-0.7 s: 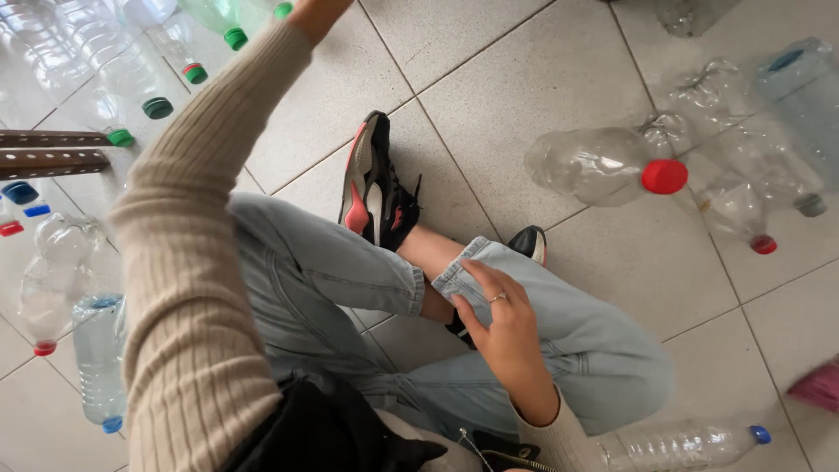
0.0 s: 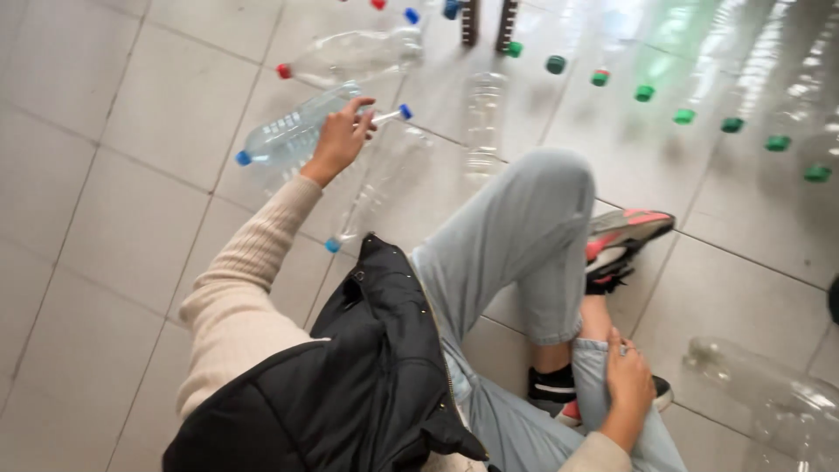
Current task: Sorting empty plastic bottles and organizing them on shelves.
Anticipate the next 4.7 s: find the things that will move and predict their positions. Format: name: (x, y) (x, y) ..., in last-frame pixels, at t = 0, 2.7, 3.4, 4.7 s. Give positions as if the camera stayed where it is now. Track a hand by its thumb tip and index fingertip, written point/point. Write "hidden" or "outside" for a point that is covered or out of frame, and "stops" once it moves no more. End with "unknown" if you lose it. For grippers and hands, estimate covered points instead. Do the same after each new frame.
left hand: (373, 109)/(375, 98) outside (453, 44)/(446, 26) (501, 37)/(507, 10)
right hand: (613, 332)/(624, 343) (635, 312)/(651, 325) (615, 300)/(632, 310) (613, 300)/(627, 308)

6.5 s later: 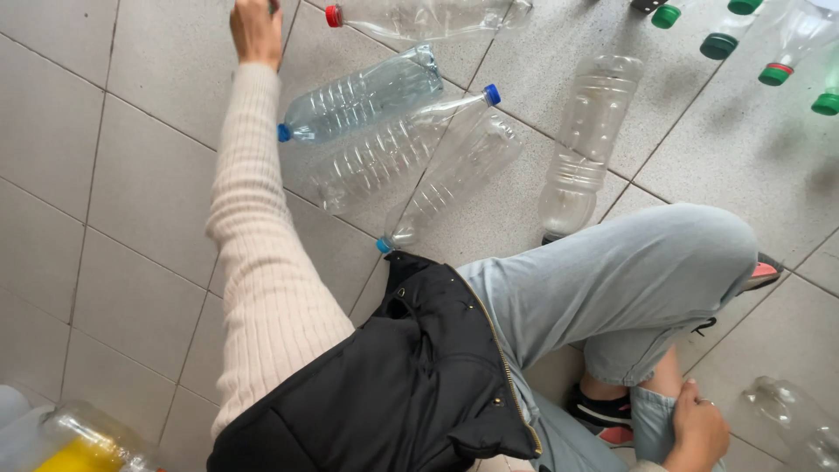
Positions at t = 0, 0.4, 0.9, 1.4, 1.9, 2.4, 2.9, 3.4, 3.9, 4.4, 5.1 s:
ribbed clear bottle with green cap: hidden (259, 38) (780, 382) outside (779, 450) outside outside outside outside (820, 285) hidden
right hand: (692, 383)/(694, 405) (687, 376)/(689, 391) (723, 431)/outside (670, 426)/(776, 413) (649, 397)/(765, 401) (659, 395)/(774, 412) (679, 413)/(780, 439) (648, 432)/(758, 426) outside/(576, 443) outside/(827, 457) (777, 450)/(784, 436)

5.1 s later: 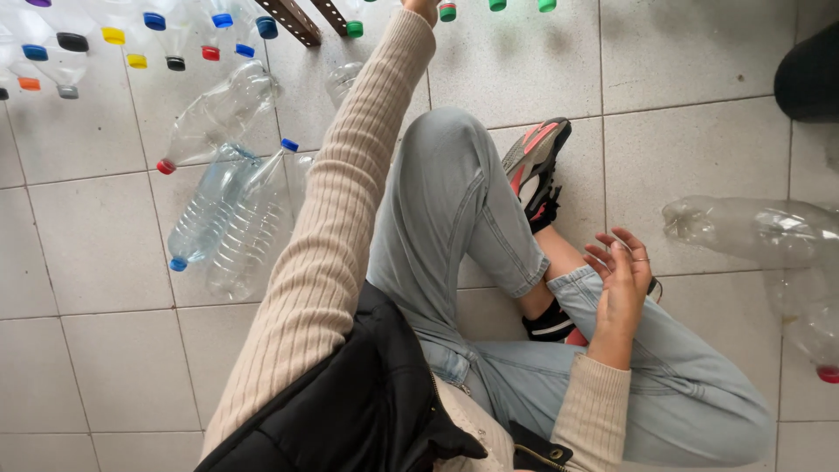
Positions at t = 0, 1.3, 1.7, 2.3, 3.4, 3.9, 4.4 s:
clear green-capped bottle with white Perfumina label: hidden hidden hidden hidden outside outside (262, 98)

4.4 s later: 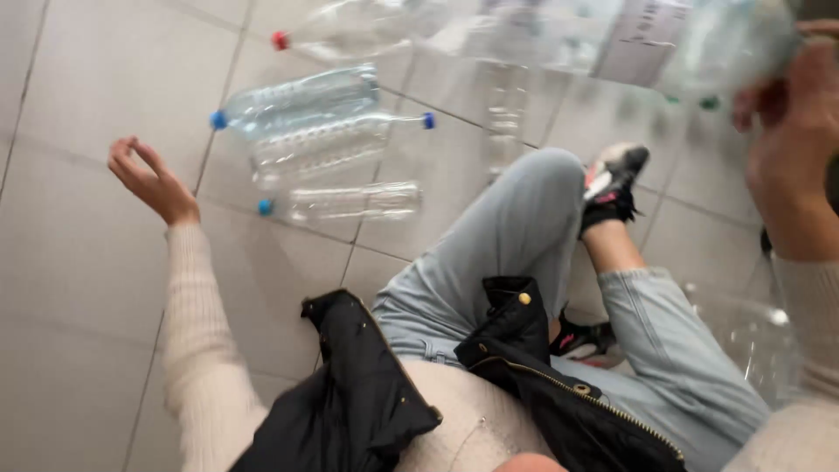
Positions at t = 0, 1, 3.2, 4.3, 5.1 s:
clear green-capped bottle with white Perfumina label: (616, 37) (675, 195) (642, 215) (636, 222) (612, 244)
left hand: (152, 148)/(144, 144) (532, 193)/(528, 111) (506, 175)/(514, 164) (518, 221)/(532, 159) (568, 264)/(605, 217)
right hand: (806, 61)/(790, 60) outside/(831, 233) (799, 265)/(779, 259) unknown

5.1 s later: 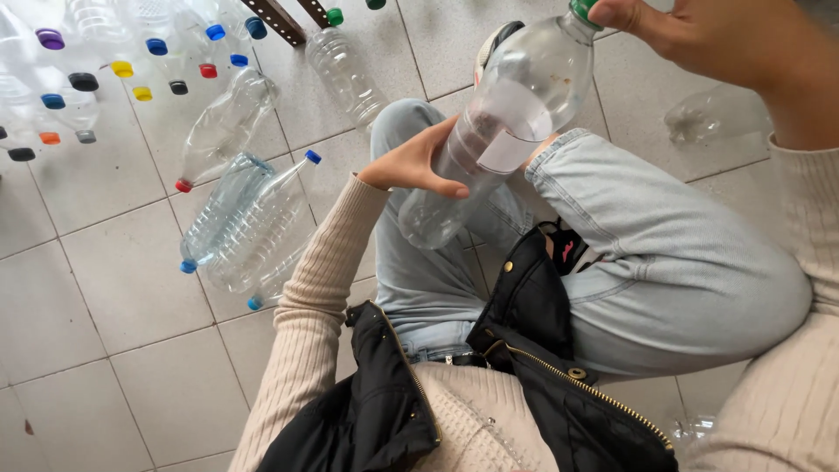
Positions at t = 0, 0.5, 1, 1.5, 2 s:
clear green-capped bottle with white Perfumina label: (496, 135) (502, 120) (480, 93) (468, 165) (452, 96)
left hand: (462, 196)/(476, 111) (470, 202)/(469, 86) (449, 144)/(453, 72) (430, 223)/(452, 134) (425, 151)/(432, 53)

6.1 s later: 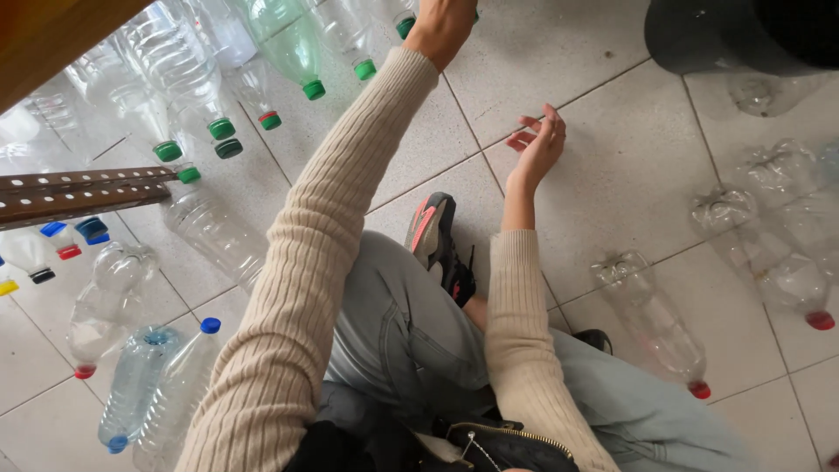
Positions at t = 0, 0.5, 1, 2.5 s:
right hand: (554, 116)/(547, 104) (553, 112)/(544, 99) (547, 135)/(542, 119) (495, 164)/(487, 155)

